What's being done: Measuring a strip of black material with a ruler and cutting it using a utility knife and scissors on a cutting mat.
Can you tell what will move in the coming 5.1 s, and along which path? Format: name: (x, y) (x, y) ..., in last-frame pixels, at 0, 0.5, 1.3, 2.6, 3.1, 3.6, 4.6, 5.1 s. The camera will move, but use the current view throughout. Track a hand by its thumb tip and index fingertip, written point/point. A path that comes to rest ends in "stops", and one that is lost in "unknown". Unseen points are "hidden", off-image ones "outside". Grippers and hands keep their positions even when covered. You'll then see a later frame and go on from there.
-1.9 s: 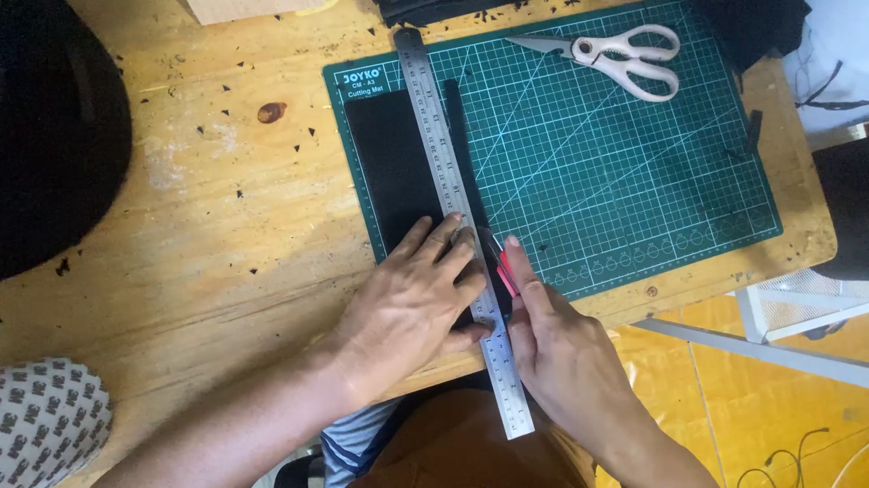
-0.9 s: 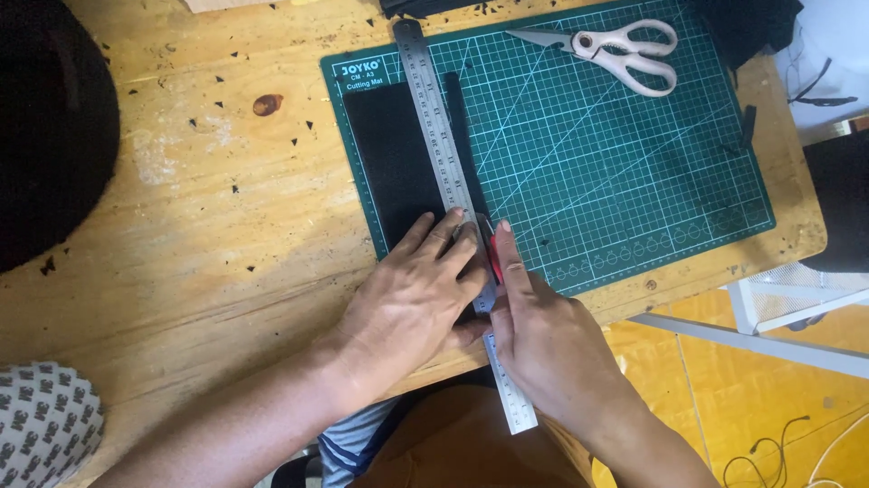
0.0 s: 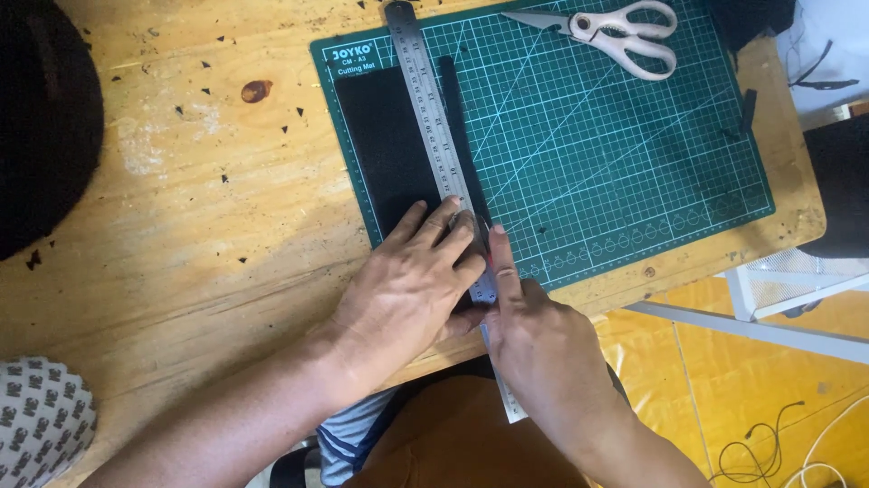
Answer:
steel ruler: (459, 210) (459, 210) (459, 210) (459, 210) (463, 215) (457, 215) (439, 204) (430, 223)
red utility knife: (490, 262) (494, 276) (504, 295) (607, 294) (632, 159) (657, 175) stops
black fabric piece: (398, 176) (398, 176) (398, 176) (398, 176) (398, 176) (398, 176) (426, 182) (431, 185)
left hand: (478, 324)/(470, 257) (490, 325)/(473, 255) (480, 319)/(473, 255) (489, 317)/(477, 254) (468, 268)/(466, 193) (466, 266)/(443, 217) (454, 224)/(436, 155) (464, 230)/(454, 133)
right hand: (498, 307)/(498, 234) (496, 328)/(504, 256) (527, 363)/(536, 386) (600, 326)/(633, 257) (631, 179)/(642, 128) (501, 247)/(519, 183) (496, 183)/(486, 170) (486, 203)/(472, 187)

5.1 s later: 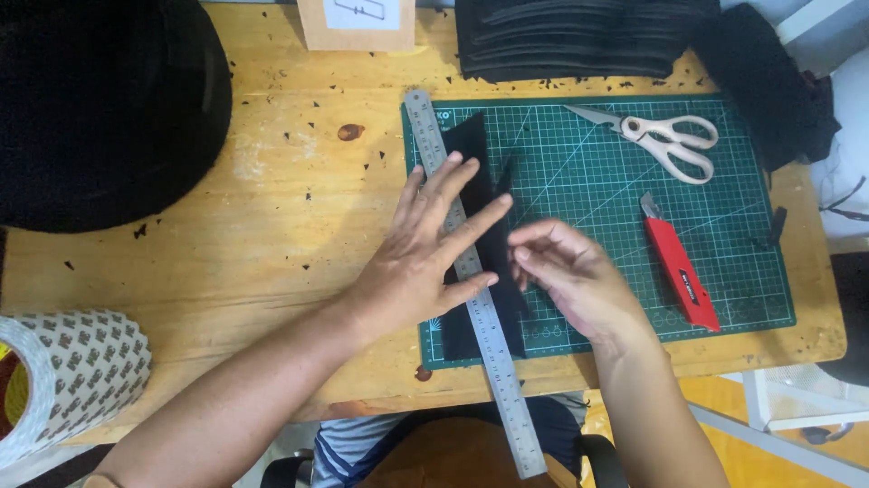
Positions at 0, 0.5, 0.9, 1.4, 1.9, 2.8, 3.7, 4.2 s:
steel ruler: (470, 268) (462, 269) (463, 272) (451, 272) (446, 265) stops
black fabric piece: (486, 240) (492, 236) (503, 248) (460, 241) (455, 239) (457, 240) (451, 233) (446, 228)
left hand: (495, 280)/(505, 199) (502, 255)/(524, 194) (492, 252)/(515, 227) (476, 245)/(490, 231) (475, 242)/(477, 236) (476, 249)/(478, 245) (464, 234)/(482, 215) (458, 219)/(469, 221)
right hand: (519, 261)/(510, 245) (514, 269)/(509, 237) (521, 260)/(514, 229) (501, 276)/(501, 240) (490, 275)/(499, 247) (492, 263)/(497, 259) (489, 266)/(497, 250) (489, 264)/(497, 246)

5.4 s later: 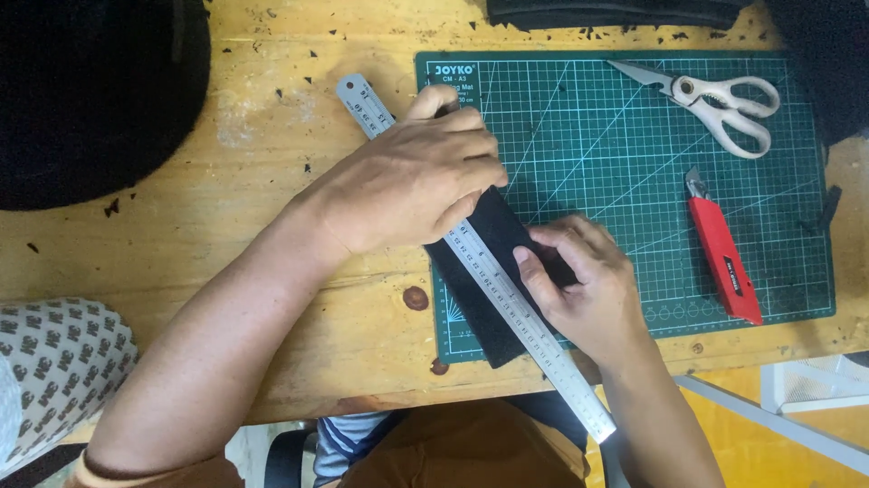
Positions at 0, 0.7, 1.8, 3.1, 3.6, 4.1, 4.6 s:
steel ruler: (466, 244) (466, 247) (466, 250) (469, 252) (470, 253) (490, 268) (467, 266)
black fabric piece: (486, 229) (484, 230) (487, 237) (495, 247) (496, 245) (522, 265) (525, 178)
left hand: (481, 194)/(495, 189) (474, 180)/(492, 186) (495, 207)/(507, 203) (494, 235)/(491, 226) (495, 239)/(501, 238) (531, 269)/(516, 254) (499, 302)/(486, 280)
right hand: (523, 253)/(528, 235) (525, 255)/(535, 233) (520, 253)/(523, 235) (516, 251)/(530, 253) (515, 269)/(533, 252) (532, 245)/(537, 227) (595, 193)/(603, 182)

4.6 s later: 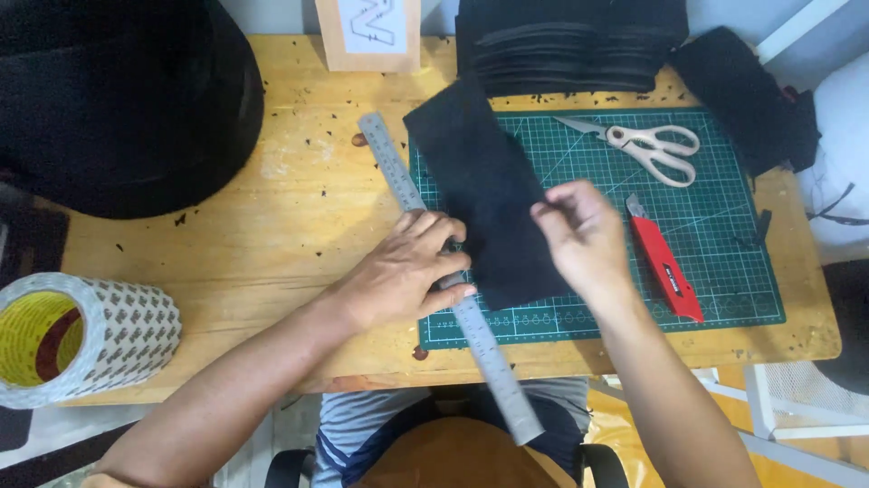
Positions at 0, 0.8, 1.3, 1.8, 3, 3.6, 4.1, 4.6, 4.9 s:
black fabric piece: (486, 197) (454, 179) (446, 174) (439, 166) (389, 136) (334, 109) (331, 112) (336, 111) (346, 108)
pale pink scissors: (634, 142) (634, 142) (634, 142) (635, 143) (605, 135) (513, 203) (499, 202) (478, 200) (481, 195)
left hand: (466, 291)/(457, 275) (438, 168)/(428, 136) (447, 160)/(445, 144) (430, 155)/(429, 137) (357, 104)/(369, 91) (289, 80)/(303, 65) (298, 71)/(297, 69) (300, 63)/(303, 61) (309, 65)/(316, 65)
right hand: (540, 206)/(546, 198) (499, 170)/(493, 138) (498, 177)/(496, 139) (656, 154)/(675, 124) (619, 160)/(600, 141) (536, 267)/(496, 229) (510, 262)/(481, 224) (479, 261)/(454, 220) (481, 255)/(457, 213)

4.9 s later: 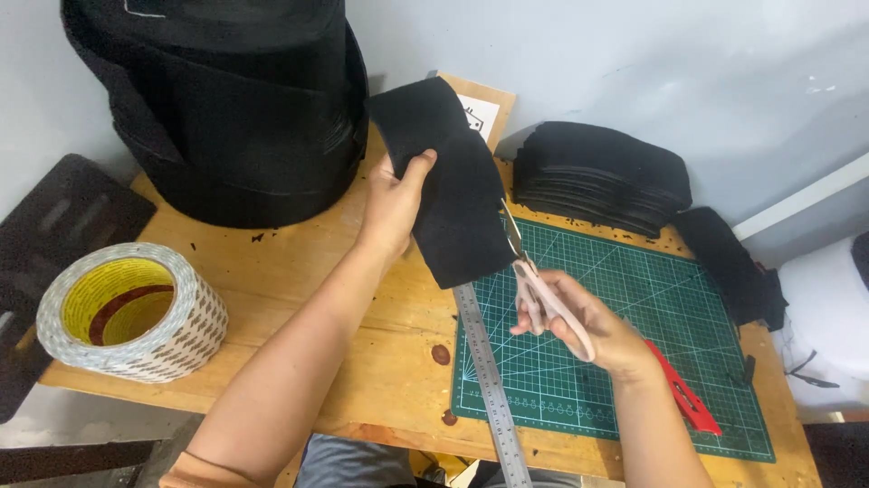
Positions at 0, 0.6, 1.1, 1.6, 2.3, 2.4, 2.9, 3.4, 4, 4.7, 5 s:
black fabric piece: (448, 183) (451, 181) (465, 189) (470, 196) (483, 201) (483, 197) (493, 226) (494, 219) (492, 220) (491, 210) (495, 211)
pale pink scissors: (532, 279) (536, 284) (539, 272) (543, 272) (545, 270) stops
left hand: (435, 147)/(436, 148) (437, 151)/(443, 152) (469, 173)/(460, 161) (477, 180)/(467, 173) (494, 195)/(486, 189) (495, 198)/(488, 192) (505, 204)/(497, 191) (503, 209)/(497, 194) (500, 214)/(495, 193) stops
right hand: (544, 322)/(516, 287) (561, 328)/(520, 298) (544, 307)/(515, 282) (540, 305)/(518, 276) (543, 304)/(513, 274) (543, 306)/(515, 278) (534, 300)/(515, 289) (540, 295)/(515, 281) stops

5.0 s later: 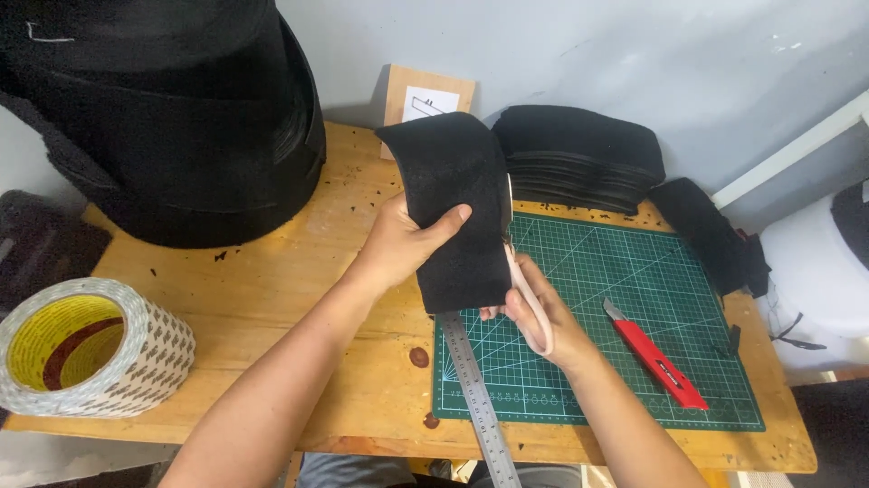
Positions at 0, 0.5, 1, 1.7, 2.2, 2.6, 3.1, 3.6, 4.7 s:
left hand: (463, 216)/(462, 192) (464, 216)/(463, 194) (463, 212)/(461, 193) (466, 215)/(466, 198) (471, 222)/(471, 202) (473, 224)/(474, 208) (467, 216)/(466, 197) stops

